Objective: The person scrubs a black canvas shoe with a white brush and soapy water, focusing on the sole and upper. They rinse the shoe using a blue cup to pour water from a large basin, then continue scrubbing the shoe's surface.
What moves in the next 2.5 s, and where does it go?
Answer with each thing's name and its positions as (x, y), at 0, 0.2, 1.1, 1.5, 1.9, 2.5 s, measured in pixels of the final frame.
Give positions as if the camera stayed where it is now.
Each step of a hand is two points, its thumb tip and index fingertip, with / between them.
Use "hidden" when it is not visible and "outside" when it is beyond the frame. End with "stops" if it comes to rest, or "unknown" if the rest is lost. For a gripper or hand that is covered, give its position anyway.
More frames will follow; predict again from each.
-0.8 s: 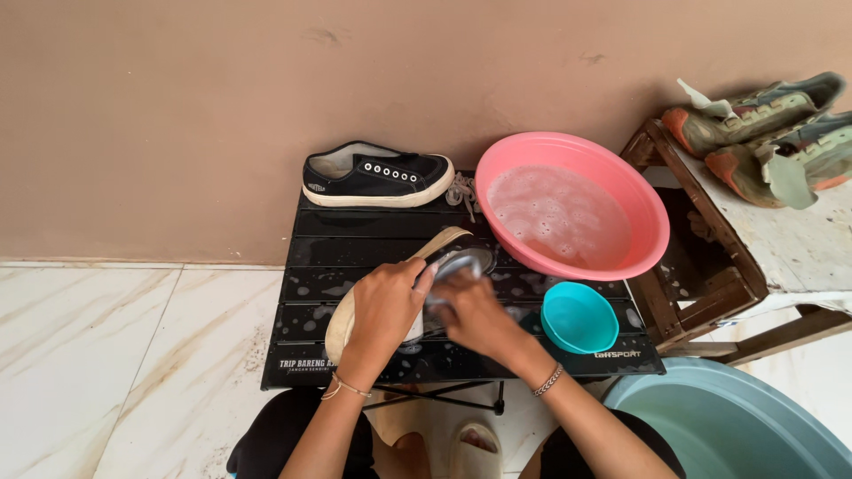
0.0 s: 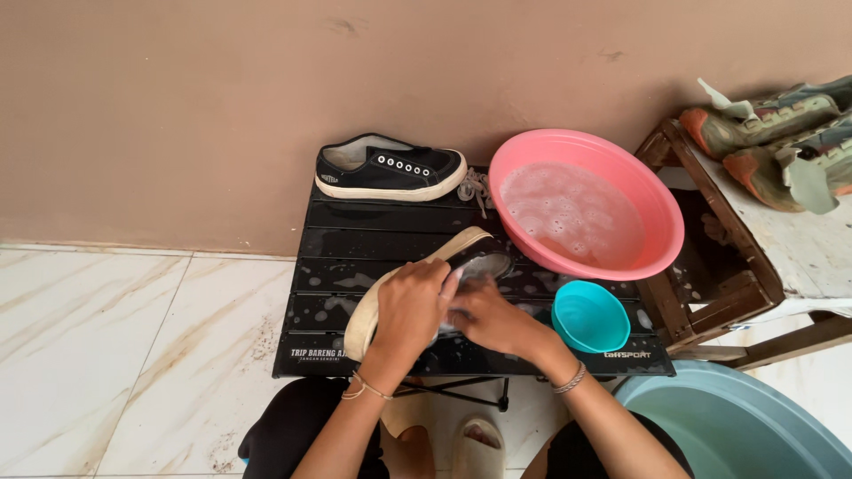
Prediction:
white scrub brush: (461, 301) (471, 296) (462, 298) (474, 278) (486, 262) (458, 292)
right hand: (449, 317)/(441, 319) (458, 310)/(466, 302) (450, 309)/(455, 298) (480, 287)/(487, 275) (490, 278)/(485, 262) (452, 300)/(449, 287)

